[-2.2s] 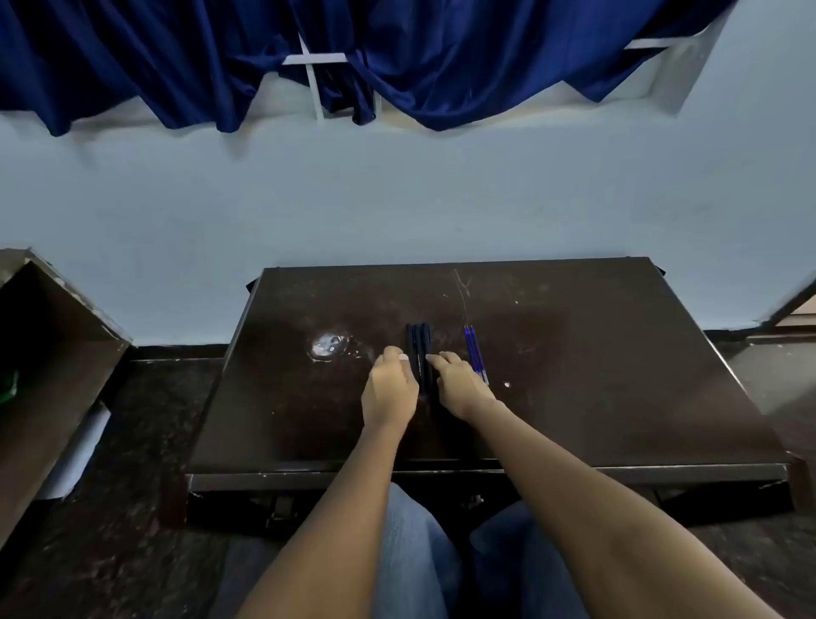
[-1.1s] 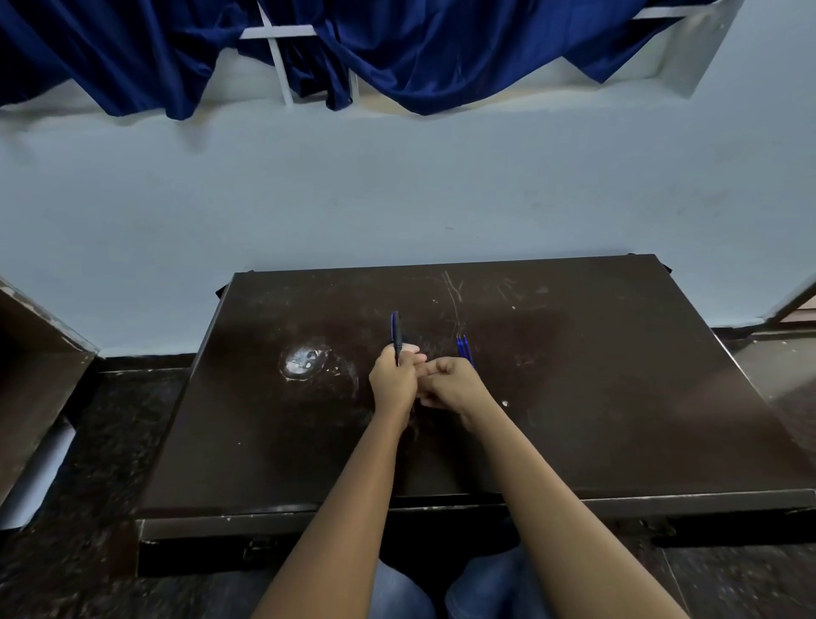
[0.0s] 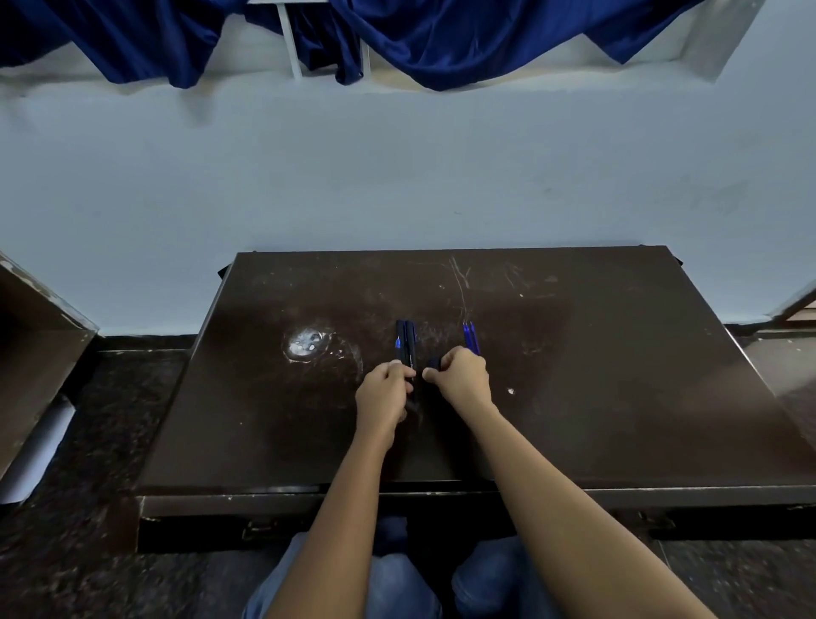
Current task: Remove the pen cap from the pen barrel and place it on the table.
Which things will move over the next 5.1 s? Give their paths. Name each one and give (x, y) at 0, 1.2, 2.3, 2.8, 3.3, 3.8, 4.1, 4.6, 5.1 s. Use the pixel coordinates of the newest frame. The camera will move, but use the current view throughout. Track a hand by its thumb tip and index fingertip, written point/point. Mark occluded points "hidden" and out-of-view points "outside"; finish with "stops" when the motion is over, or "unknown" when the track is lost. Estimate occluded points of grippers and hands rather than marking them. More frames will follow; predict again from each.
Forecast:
blue-tipped pen grip section: (398, 347) (426, 299) (431, 307) (430, 315) (453, 340) (440, 367) stops
blue ink cartridge: hidden hidden hidden hidden (414, 316) (407, 315) (406, 316) (419, 262) (390, 298)
left hand: (399, 370)/(416, 372) (415, 315)/(431, 339) (420, 331)/(432, 336) (420, 336)/(440, 338) (400, 335)/(422, 333) (397, 335)/(420, 333) (405, 334)/(421, 337) (399, 337)/(415, 329) (391, 334)/(403, 324)
right hand: (425, 371)/(441, 372) (411, 303)/(403, 305) (417, 310)/(414, 314) (426, 317)/(419, 317) (451, 349)/(453, 349) (441, 367)/(445, 370) (414, 330)/(411, 333) (430, 253)/(426, 254) (414, 295)/(406, 296)

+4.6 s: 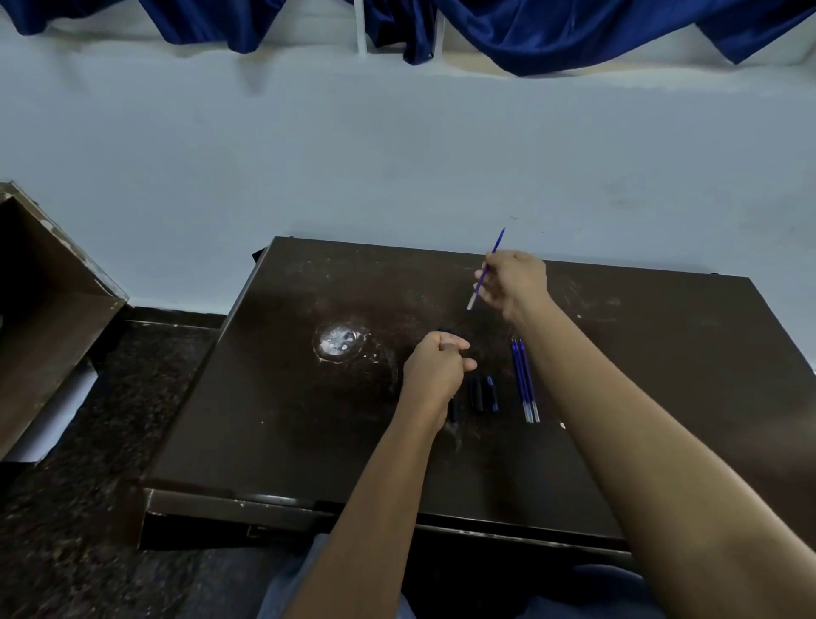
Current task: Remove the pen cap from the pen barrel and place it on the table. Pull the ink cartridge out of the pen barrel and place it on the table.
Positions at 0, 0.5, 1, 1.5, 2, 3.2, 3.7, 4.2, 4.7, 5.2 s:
blue-tipped pen grip section: (492, 393) (492, 393) (492, 393) (492, 393) (492, 393) (492, 393) (492, 393) (492, 393) (511, 350) (532, 301)
blue ink cartridge: (486, 269) (438, 305) (437, 306) (438, 304) (459, 310) stops
blue ink cartridge: (520, 380) (520, 380) (520, 380) (520, 380) (520, 380) (511, 289) (491, 297) (469, 313) (472, 314) (480, 324)
left hand: (448, 351)/(469, 345) (440, 346)/(454, 337) (436, 343)/(456, 336) (435, 343)/(453, 336) (448, 346)/(469, 347) (450, 333)/(474, 343) (450, 331)/(475, 340) (447, 328)/(473, 332) (450, 332)/(473, 333) (460, 339)/(482, 333)
right hand: (488, 260)/(484, 260) (461, 302)/(450, 302) (456, 300)/(450, 300) (452, 298)/(452, 298) (513, 312)/(513, 313) (519, 271)/(509, 284) (496, 282)/(487, 292) (490, 384)/(507, 381) (488, 360)/(498, 370) (528, 299)/(528, 301)

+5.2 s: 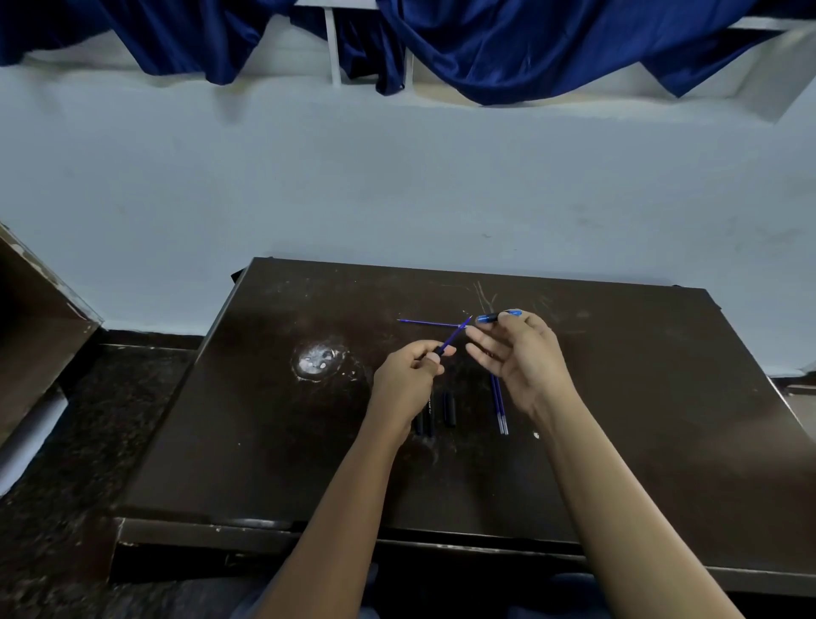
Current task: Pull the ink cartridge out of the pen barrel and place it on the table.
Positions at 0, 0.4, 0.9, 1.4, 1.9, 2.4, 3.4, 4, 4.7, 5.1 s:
blue-tipped pen grip section: (498, 316) (486, 310) (485, 310) (467, 324) (460, 323) (460, 321) (465, 326) stops
left hand: (434, 355)/(455, 348) (432, 351)/(442, 342) (428, 349)/(440, 341) (420, 342)/(437, 353) (422, 345)/(442, 356) (426, 340)/(438, 349) (426, 331)/(445, 358) (427, 330)/(437, 355) (433, 335)/(456, 360) (441, 345)/(458, 367)
right hand: (497, 314)/(496, 316) (484, 307)/(479, 305) (485, 308)/(482, 309) (471, 321)/(466, 322) (460, 317)/(458, 323) (458, 314)/(460, 321) (456, 316)/(458, 330) (454, 318)/(457, 336) (456, 320)/(448, 330) (456, 326)/(450, 325)

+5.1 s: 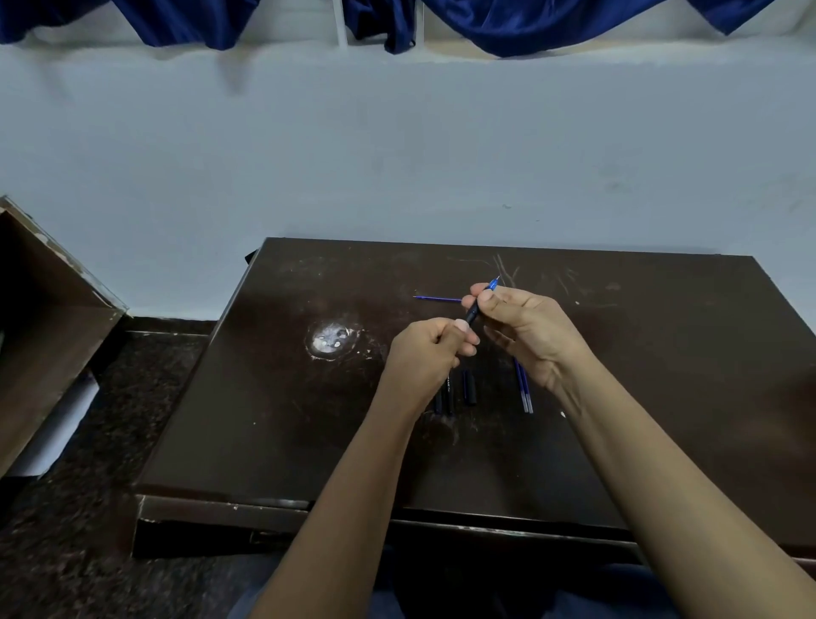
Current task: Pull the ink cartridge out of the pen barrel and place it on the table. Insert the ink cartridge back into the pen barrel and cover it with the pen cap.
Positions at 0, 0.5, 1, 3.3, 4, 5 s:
black pen barrel: (467, 324) (441, 319) (440, 324) (474, 360) (487, 368) (485, 388)
black pen cap: (469, 388) hidden hidden (479, 332) stops
blue-tipped pen grip section: (485, 296) (460, 296) (462, 305) hidden hidden hidden
black pen barrel: (447, 392) (447, 392) (447, 392) (447, 392) (447, 392) (450, 361)
left hand: (459, 317)/(478, 339) (424, 324)/(444, 335) (424, 331)/(442, 338) (462, 378)/(457, 378) (462, 362)/(458, 361) (444, 359)/(447, 362)
right hand: (475, 296)/(468, 295) (471, 367)/(471, 348) (477, 395)/(473, 377) (453, 350)/(470, 348) (481, 364)/(492, 367) (445, 389)/(460, 377)

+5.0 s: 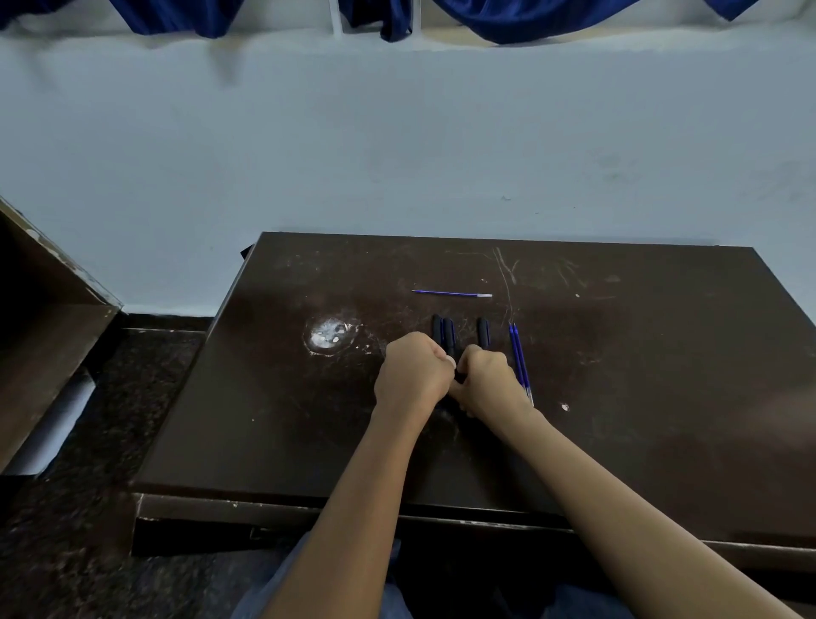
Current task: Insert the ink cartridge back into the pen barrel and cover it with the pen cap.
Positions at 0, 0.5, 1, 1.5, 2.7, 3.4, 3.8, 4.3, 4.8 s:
black pen barrel: (451, 355) (443, 335) (478, 341) (470, 328) (431, 323) (430, 323) hidden hidden hidden
black pen cap: (449, 331) (439, 281) (459, 303) (477, 323) (474, 353) (462, 410) stops
blue-tipped pen grip section: hidden hidden hidden hidden (436, 313) (442, 307) (464, 312) (468, 300) (458, 307)
left hand: (444, 353)/(447, 356) (429, 303)/(441, 331) (469, 345)/(483, 373) (467, 332)/(468, 356) (425, 327)/(440, 340) (432, 322)/(446, 337) (448, 334)/(462, 359) (454, 335)/(467, 349) (447, 321)/(463, 346)
right hand: (445, 383)/(461, 371) (444, 342)/(451, 351) (472, 304)/(471, 317) (469, 310)/(467, 318) (488, 355)/(483, 355) (469, 378)/(469, 375) (445, 314)/(454, 330) (452, 300)/(446, 297) (457, 312)/(447, 294)

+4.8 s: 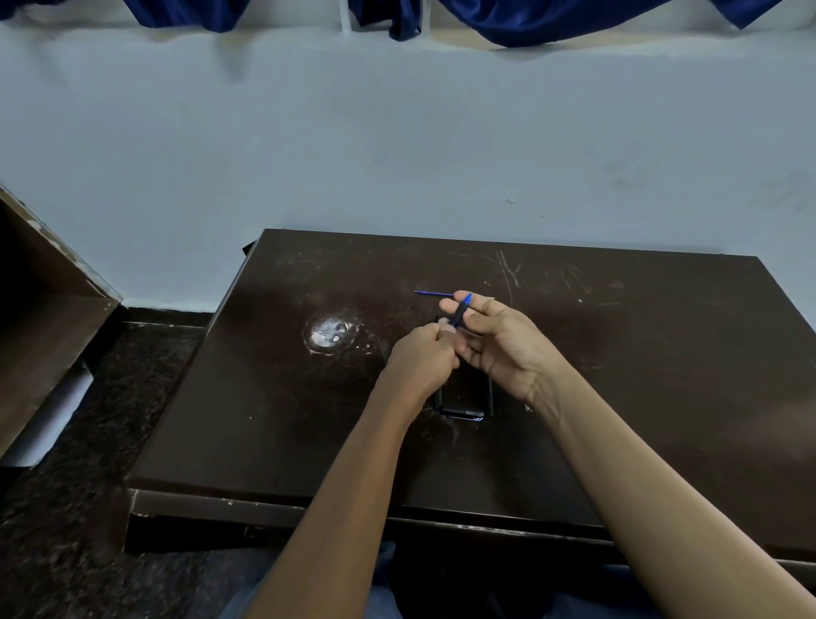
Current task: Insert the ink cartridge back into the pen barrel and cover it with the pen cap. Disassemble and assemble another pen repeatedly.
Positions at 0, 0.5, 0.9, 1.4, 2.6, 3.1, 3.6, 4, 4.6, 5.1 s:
blue-tipped pen grip section: (462, 309) (466, 303) (471, 308) (509, 289) (461, 404) stops
blue ink cartridge: hidden hidden hidden (472, 320) (447, 309) (480, 273) (439, 279) (435, 287) (434, 289) (452, 291)
left hand: (449, 323)/(465, 348) (452, 339)/(465, 350) (452, 337)/(471, 349) (455, 332)/(477, 335) (435, 319)/(454, 324) (427, 318)/(450, 321) (420, 317)/(445, 316) (419, 316)/(443, 315) (421, 315)/(444, 314) (431, 333)/(439, 329)
right hand: (459, 314)/(450, 296) (453, 307)/(452, 305) (451, 315)/(454, 310) (503, 296)/(506, 275) (447, 313)/(438, 311) (481, 267)/(470, 251) (463, 279)/(446, 282) (458, 285)/(441, 287) (455, 282)/(442, 281) (499, 317)/(488, 308)

